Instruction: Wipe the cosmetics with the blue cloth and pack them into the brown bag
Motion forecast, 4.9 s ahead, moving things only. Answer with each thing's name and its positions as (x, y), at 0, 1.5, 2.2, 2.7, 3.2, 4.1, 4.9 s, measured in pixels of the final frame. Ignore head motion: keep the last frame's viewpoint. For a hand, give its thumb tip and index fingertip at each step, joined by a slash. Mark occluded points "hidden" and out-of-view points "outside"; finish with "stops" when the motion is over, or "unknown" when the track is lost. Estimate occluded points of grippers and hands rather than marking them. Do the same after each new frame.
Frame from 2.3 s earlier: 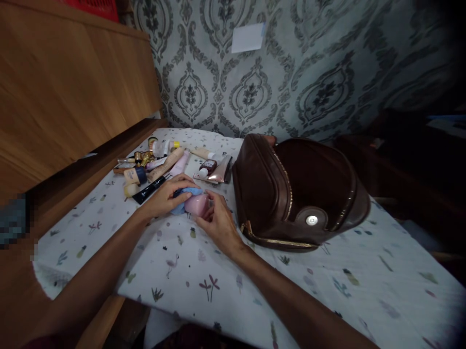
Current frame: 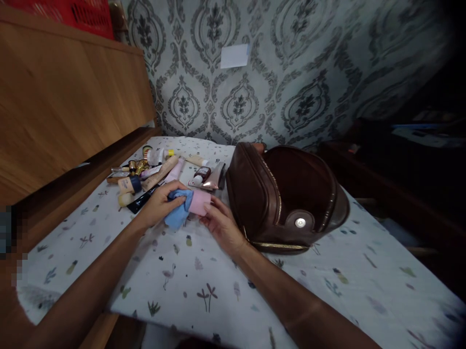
pink round jar: (199, 202) (204, 201) (200, 203) (200, 206) (194, 209) (282, 159) (294, 168)
blue cloth: (178, 208) (181, 212) (188, 218) (186, 215) (177, 207) (235, 179) (270, 192)
left hand: (187, 197)/(189, 196) (191, 199)/(196, 190) (194, 202)/(197, 193) (194, 198)/(195, 194) (192, 198)/(193, 190) (255, 161)/(247, 158) (277, 166)/(280, 170)
right hand: (204, 203)/(201, 197) (194, 213)/(207, 195) (196, 213)/(202, 195) (193, 219)/(200, 194) (193, 223)/(196, 196) (268, 179)/(294, 133) (286, 181)/(295, 157)

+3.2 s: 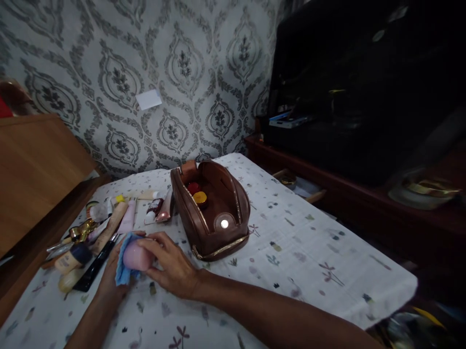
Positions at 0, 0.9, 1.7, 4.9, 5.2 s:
pink round jar: (138, 256) (166, 196) (202, 185) hidden hidden
blue cloth: (124, 262) (152, 218) (184, 215) (191, 235) (180, 239)
left hand: (136, 244)/(141, 234) (158, 199)/(163, 193) (179, 194)/(188, 193) (182, 219)/(194, 211) (166, 224)/(177, 214)
right hand: (142, 270)/(134, 243) (161, 215)/(167, 174) (200, 197)/(201, 175) (202, 207)/(203, 199) (198, 193)/(200, 203)

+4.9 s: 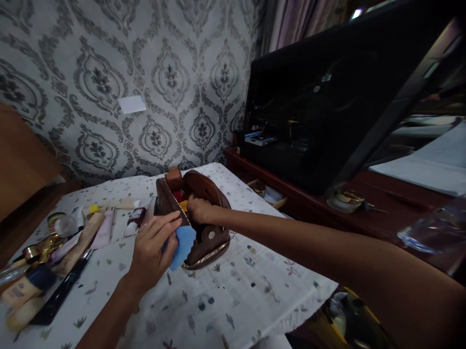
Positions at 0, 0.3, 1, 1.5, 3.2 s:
blue cloth: (182, 245) (170, 250) (146, 254) (145, 261) (96, 256)
left hand: (172, 230)/(184, 222) (156, 236)/(167, 225) (148, 252)/(152, 247) (140, 250)/(147, 245) (83, 254)/(94, 242)
right hand: (187, 216)/(188, 207) (187, 204)/(188, 213) (137, 278)/(147, 287) (139, 267)/(149, 279) (136, 273)/(149, 284)

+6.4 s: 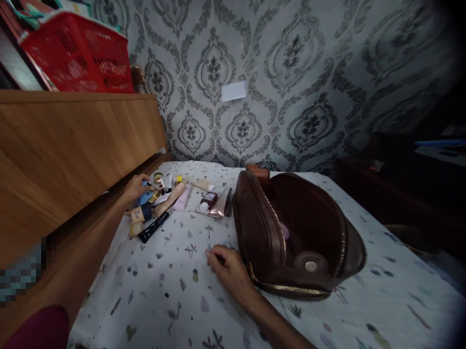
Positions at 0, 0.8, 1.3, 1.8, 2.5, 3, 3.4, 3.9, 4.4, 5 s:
blue cloth: (146, 194) (151, 191) (155, 190) (182, 216) (181, 213) (180, 211) (181, 208) (183, 204) (184, 201) (184, 216)
foundation bottle with black cap: hidden hidden hidden hidden (186, 198) (186, 198) (186, 198) (192, 197) (196, 202) (190, 214)
long beige tube: (170, 199) (170, 199) (170, 199) (191, 210) (176, 208) (166, 212) (163, 216) (158, 223) stops
slim black tube: (154, 228) (154, 228) (154, 228) (154, 228) (143, 241) (143, 233) stops

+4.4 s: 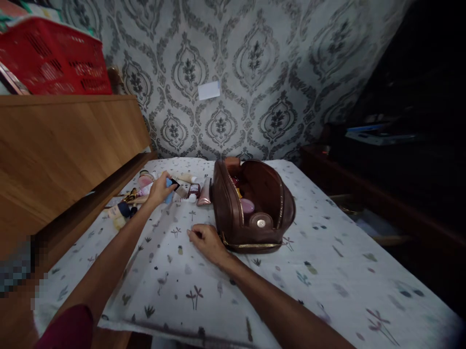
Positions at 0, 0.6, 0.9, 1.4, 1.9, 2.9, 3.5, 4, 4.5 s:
blue cloth: (169, 192) (170, 205) (170, 208) (155, 228) (155, 237) (169, 222) (160, 218) (162, 220) (181, 231)
foundation bottle with black cap: (178, 189) (174, 200) (171, 210) (166, 230) (172, 231) (175, 230) (172, 229) (175, 228) (184, 231)
left hand: (173, 184)/(171, 178) (172, 191)/(176, 187) (176, 196)/(182, 189) (161, 209)/(160, 211) (162, 219)/(161, 220) (162, 228)/(171, 228) (155, 223)/(162, 218) (158, 223)/(165, 219) (175, 237)/(186, 232)
right hand: (188, 232)/(196, 243) (186, 232)/(193, 245) (187, 233)/(193, 244) (187, 233)/(194, 245) (186, 240)/(185, 228) (187, 240)/(186, 233) (188, 242)/(183, 230) (188, 233)/(188, 227) (190, 241)/(185, 222)

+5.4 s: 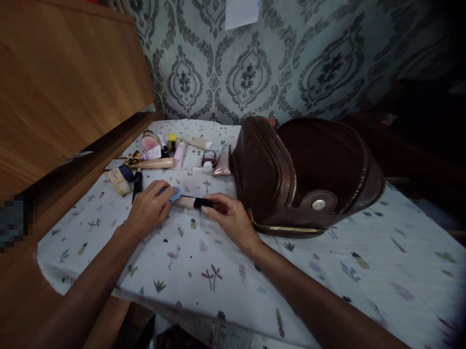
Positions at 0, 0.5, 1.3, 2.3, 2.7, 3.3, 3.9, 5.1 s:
blue cloth: (175, 195) (195, 206) (176, 201) (166, 209) (174, 207) (184, 221) (176, 196) (187, 193)
foundation bottle with black cap: (193, 203) (204, 207) (192, 205) (189, 210) (196, 206) (205, 199) (205, 209) (203, 218)
left hand: (167, 197)/(177, 194) (188, 208)/(205, 201) (169, 200)/(178, 199) (170, 217)/(178, 199) (186, 220)/(184, 203) (194, 208)/(189, 221) (179, 188)/(176, 198) (202, 189)/(194, 192)
right hand: (202, 208)/(201, 202) (204, 216)/(202, 188) (201, 208)/(203, 203) (199, 216)/(200, 206) (200, 212)/(203, 200) (206, 205)/(207, 191) (203, 211)/(201, 205) (202, 211)/(197, 203)

